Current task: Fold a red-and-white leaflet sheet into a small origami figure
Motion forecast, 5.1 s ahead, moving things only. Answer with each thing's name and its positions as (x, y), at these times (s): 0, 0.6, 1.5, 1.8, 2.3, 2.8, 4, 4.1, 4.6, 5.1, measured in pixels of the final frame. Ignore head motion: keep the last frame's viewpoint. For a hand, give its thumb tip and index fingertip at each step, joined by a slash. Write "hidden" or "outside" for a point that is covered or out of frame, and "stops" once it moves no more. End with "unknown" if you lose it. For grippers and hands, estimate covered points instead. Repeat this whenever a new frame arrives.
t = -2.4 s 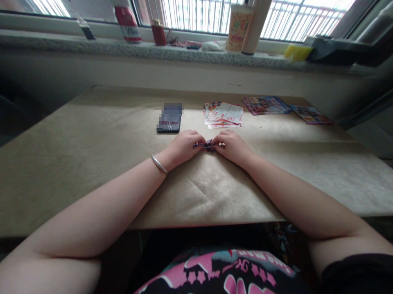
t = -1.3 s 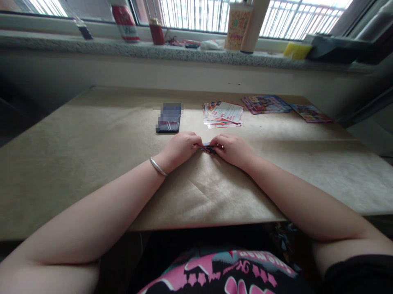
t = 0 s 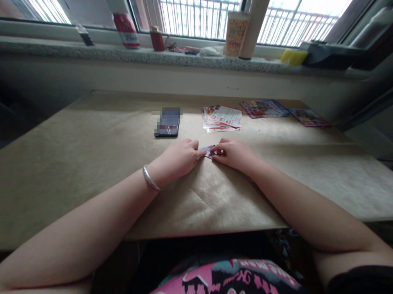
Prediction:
left hand: (199, 157)/(203, 156) (194, 156)/(191, 159) (206, 156)/(206, 147) (205, 156)/(204, 154) (205, 156)/(203, 157) (207, 154)/(207, 154) (213, 157)/(207, 155) (214, 157)/(208, 155) (207, 154)/(208, 153) (206, 154)/(206, 154)
right hand: (213, 157)/(210, 153) (215, 154)/(214, 155) (208, 157)/(208, 155) (209, 155)/(206, 153) (209, 153)/(204, 145) (210, 151)/(206, 140) (211, 164)/(208, 139) (211, 165)/(208, 139) (217, 151)/(208, 141) (215, 151)/(210, 145)

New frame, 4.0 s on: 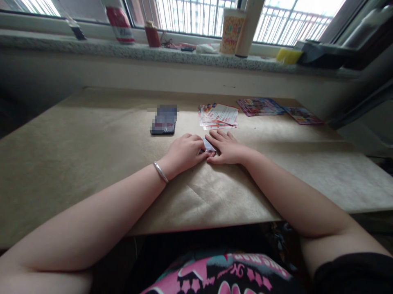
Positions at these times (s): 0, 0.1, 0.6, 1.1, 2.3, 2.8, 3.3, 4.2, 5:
left hand: (210, 154)/(204, 152) (210, 154)/(204, 152) (204, 151)/(205, 151) (203, 151)/(203, 151) (202, 147)/(203, 147) (202, 149)/(205, 149) (198, 148)/(205, 150) (195, 150)/(199, 151) (201, 151)/(200, 144)
right hand: (208, 161)/(205, 136) (208, 162)/(205, 137) (213, 149)/(205, 138) (211, 148)/(207, 142) (210, 146)/(209, 147) (211, 147)/(204, 150) (216, 148)/(207, 151) (214, 145)/(214, 146) (209, 159)/(203, 144)

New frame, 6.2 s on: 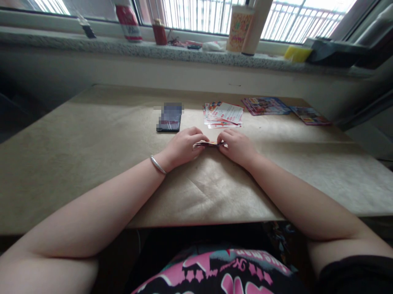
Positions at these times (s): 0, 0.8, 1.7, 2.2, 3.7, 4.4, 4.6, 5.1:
right hand: (221, 145)/(218, 145) (215, 147)/(212, 149) (212, 146)/(210, 148) (212, 146)/(211, 141) (213, 148)/(210, 148) (215, 141)/(214, 143) (215, 143)/(213, 144) (219, 145)/(212, 147)

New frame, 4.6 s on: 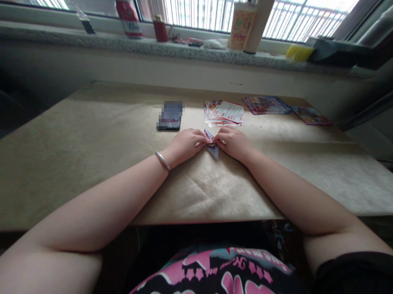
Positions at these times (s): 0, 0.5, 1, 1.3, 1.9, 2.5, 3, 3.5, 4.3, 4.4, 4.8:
left hand: (206, 143)/(209, 144) (205, 146)/(211, 145) (203, 148)/(210, 148) (202, 149)/(209, 149) (203, 148)/(210, 145) (206, 152)/(216, 146) (202, 145)/(204, 146) (203, 146)/(205, 145) (207, 147)/(207, 146) stops
right hand: (215, 141)/(213, 143) (219, 144)/(212, 146) (220, 146)/(215, 147) (212, 151)/(217, 147) (211, 156)/(215, 144) (220, 141)/(216, 133) (222, 142)/(217, 144) (214, 146)/(212, 143) (214, 147)/(215, 147) (214, 146)/(214, 147) (211, 146)/(211, 148)

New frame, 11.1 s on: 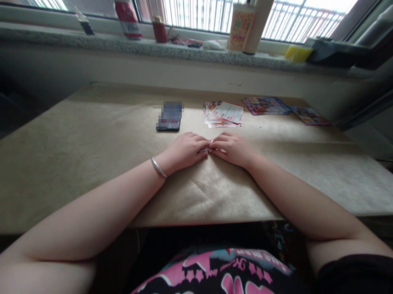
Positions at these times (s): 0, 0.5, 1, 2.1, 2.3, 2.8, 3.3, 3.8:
left hand: (208, 153)/(210, 147) (204, 148)/(202, 149) (202, 147)/(201, 148) (208, 147)/(203, 150) stops

